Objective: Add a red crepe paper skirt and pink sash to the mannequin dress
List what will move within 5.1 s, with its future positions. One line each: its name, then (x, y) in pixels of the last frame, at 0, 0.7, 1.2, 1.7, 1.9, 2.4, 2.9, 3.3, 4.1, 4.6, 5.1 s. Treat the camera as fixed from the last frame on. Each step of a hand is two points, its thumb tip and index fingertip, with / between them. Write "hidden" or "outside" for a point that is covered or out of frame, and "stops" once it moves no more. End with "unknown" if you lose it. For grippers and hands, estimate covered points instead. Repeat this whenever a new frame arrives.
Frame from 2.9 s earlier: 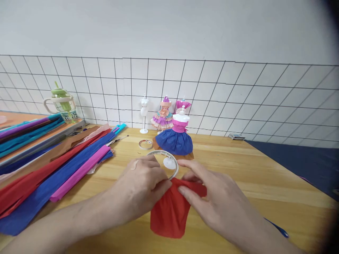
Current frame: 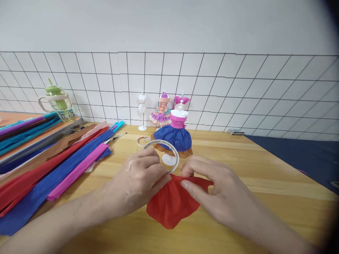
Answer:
red crepe paper skirt: (174, 200) (175, 209) (175, 210) (171, 201) (171, 202) (170, 203) (169, 201) (170, 201) (169, 203) (168, 204) (160, 208)
white tape roll: (162, 157) (164, 162) (165, 163) (165, 159) (165, 160) (167, 160) (169, 161) (167, 159) (168, 161) (166, 163) (165, 170)
left hand: (172, 172)/(162, 184) (174, 177)/(163, 190) (171, 176)/(164, 193) (168, 173)/(164, 182) (169, 174)/(164, 184) (172, 176)/(167, 187) (171, 178)/(168, 187) (171, 175)/(169, 184) (172, 178)/(169, 187) (173, 183)/(168, 193) (172, 190)/(162, 186)
right hand: (186, 178)/(189, 186) (183, 179)/(186, 193) (183, 178)/(188, 192) (187, 178)/(194, 188) (186, 179)/(189, 192) (184, 181)/(181, 191) (186, 176)/(191, 187) (184, 176)/(186, 186) (183, 177)/(186, 189) (181, 177)/(178, 169) (170, 184)/(176, 187)

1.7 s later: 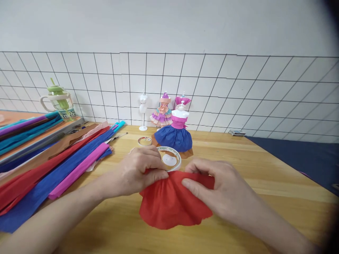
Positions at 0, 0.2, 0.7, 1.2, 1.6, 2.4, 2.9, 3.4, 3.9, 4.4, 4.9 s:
red crepe paper skirt: (172, 200) (171, 201) (171, 202) (170, 201) (171, 200) (170, 202) (169, 203) (161, 208) (158, 200) (161, 193) (162, 195)
white tape roll: (166, 159) (166, 160) (168, 160) (170, 161) (168, 159) (169, 160) (167, 163) (166, 169) (165, 167) (156, 159) (160, 161)
left hand: (169, 173)/(165, 182) (170, 174)/(164, 183) (173, 176)/(168, 186) (172, 177)/(169, 187) (172, 175)/(170, 184) (173, 177)/(170, 186) (174, 183)/(169, 192) (173, 189)/(163, 185) (162, 178)/(158, 185) (159, 172)/(156, 185) (164, 172)/(160, 183)
right hand: (187, 178)/(194, 188) (187, 179)/(190, 192) (185, 181)/(182, 190) (187, 176)/(192, 187) (185, 176)/(186, 186) (184, 177)/(186, 188) (181, 177)/(179, 169) (170, 184)/(177, 187) (174, 184)/(163, 170) (174, 182)/(171, 150) (179, 176)/(180, 186)

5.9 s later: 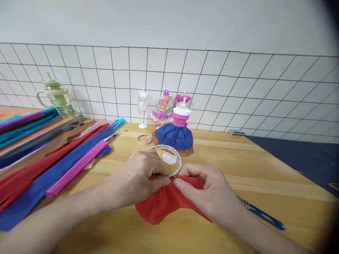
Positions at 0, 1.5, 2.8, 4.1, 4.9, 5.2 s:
red crepe paper skirt: (166, 200) (164, 170) (169, 197) (166, 196) (163, 197) (159, 203)
white tape roll: (165, 162) (154, 142) (166, 158) (165, 158) (165, 161) (168, 166)
left hand: (169, 177)/(168, 187) (155, 153)/(154, 161) (167, 172)/(169, 185) (166, 174)/(165, 184) (162, 174)/(158, 180) (174, 193)/(176, 178)
right hand: (177, 179)/(186, 191) (178, 182)/(178, 178) (180, 171)/(183, 180) (180, 171)/(183, 178) (182, 156)/(181, 169) (174, 165)/(173, 169)

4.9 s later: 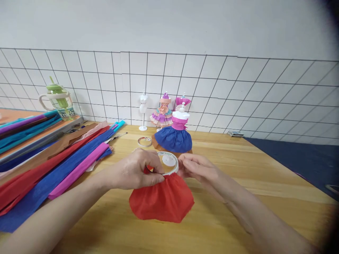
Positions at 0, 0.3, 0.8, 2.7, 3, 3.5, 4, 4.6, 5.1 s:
red crepe paper skirt: (163, 199) (159, 205) (161, 189) (184, 139) (184, 139) (192, 145) (177, 195) (184, 193) (185, 188)
white tape roll: (165, 164) (167, 169) (174, 164) (196, 122) (194, 122) (204, 126) (184, 169) (202, 165) (209, 163)
left hand: (162, 177)/(158, 182) (173, 195)/(175, 181) (159, 155)/(160, 156) (172, 125)/(167, 125) (171, 125)/(167, 126) (179, 127)/(174, 129) (156, 176)/(154, 173) (157, 178)/(156, 179) (171, 178)/(169, 177)
right hand: (180, 160)/(179, 172) (173, 168)/(172, 171) (181, 161)/(178, 166) (201, 123)/(200, 127) (200, 122)/(199, 126) (215, 126)/(213, 131) (192, 169)/(189, 171) (211, 168)/(211, 177) (216, 162)/(218, 166)

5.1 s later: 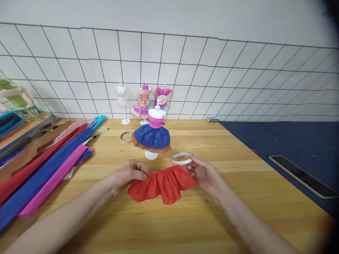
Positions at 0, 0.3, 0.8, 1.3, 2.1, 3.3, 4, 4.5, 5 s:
red crepe paper skirt: (162, 184) (159, 183) (157, 186) (156, 183) (153, 179) (152, 180) (149, 179) (151, 180) (148, 183)
white tape roll: (183, 158) (183, 159) (176, 158) (172, 158) (172, 158) (172, 158) (172, 158) (172, 160) (179, 162)
blue thread snips: hidden hidden hidden hidden (210, 184) (172, 159) (182, 163) (192, 165) (192, 165)
left hand: (148, 179)/(147, 177) (147, 178)/(144, 177) (147, 180)/(144, 177) (146, 176)/(144, 173) (144, 170)/(143, 167) (139, 173)/(139, 172) (140, 171)/(137, 171) (143, 172)/(138, 169) (135, 176)/(133, 173)
right hand: (190, 155)/(191, 159) (186, 156)/(189, 159) (183, 163)/(182, 161) (186, 164)/(185, 157) (215, 187)/(211, 183) (176, 166)/(170, 161) (189, 170)/(184, 166) (180, 166)/(177, 170) (190, 172)/(188, 177)

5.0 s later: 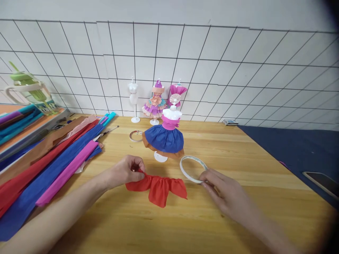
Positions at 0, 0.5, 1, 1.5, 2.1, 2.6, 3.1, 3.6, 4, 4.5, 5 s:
red crepe paper skirt: (158, 188) (156, 197) (157, 189) (164, 140) (166, 137) (166, 136) (165, 135) (154, 167) (141, 214) (149, 224) (149, 220)
white tape roll: (194, 169) (185, 176) (186, 180) (198, 124) (187, 115) (182, 113) (189, 116) (195, 160) (168, 180) (162, 191) (158, 184)
blue thread snips: (219, 182) (219, 182) (219, 182) (219, 182) (219, 182) (219, 182) (219, 182) (219, 182) (219, 182) (219, 182) (209, 178)
left hand: (144, 179)/(142, 175) (141, 182)/(140, 179) (142, 178)/(142, 174) (154, 127)/(154, 125) (153, 123)/(155, 122) (156, 123)/(159, 123) (152, 120)/(154, 120) (135, 157)/(137, 159) (117, 199)/(118, 198) (117, 224)/(120, 221) (114, 221)/(115, 222)
right hand: (206, 181)/(202, 186) (199, 186)/(197, 189) (204, 192)/(199, 193) (211, 134)/(208, 136) (199, 120)/(196, 123) (192, 118)/(188, 122) (196, 124)/(194, 128) (208, 172)/(204, 175) (182, 186)/(179, 188) (173, 187)/(170, 188) (217, 180)/(210, 176)

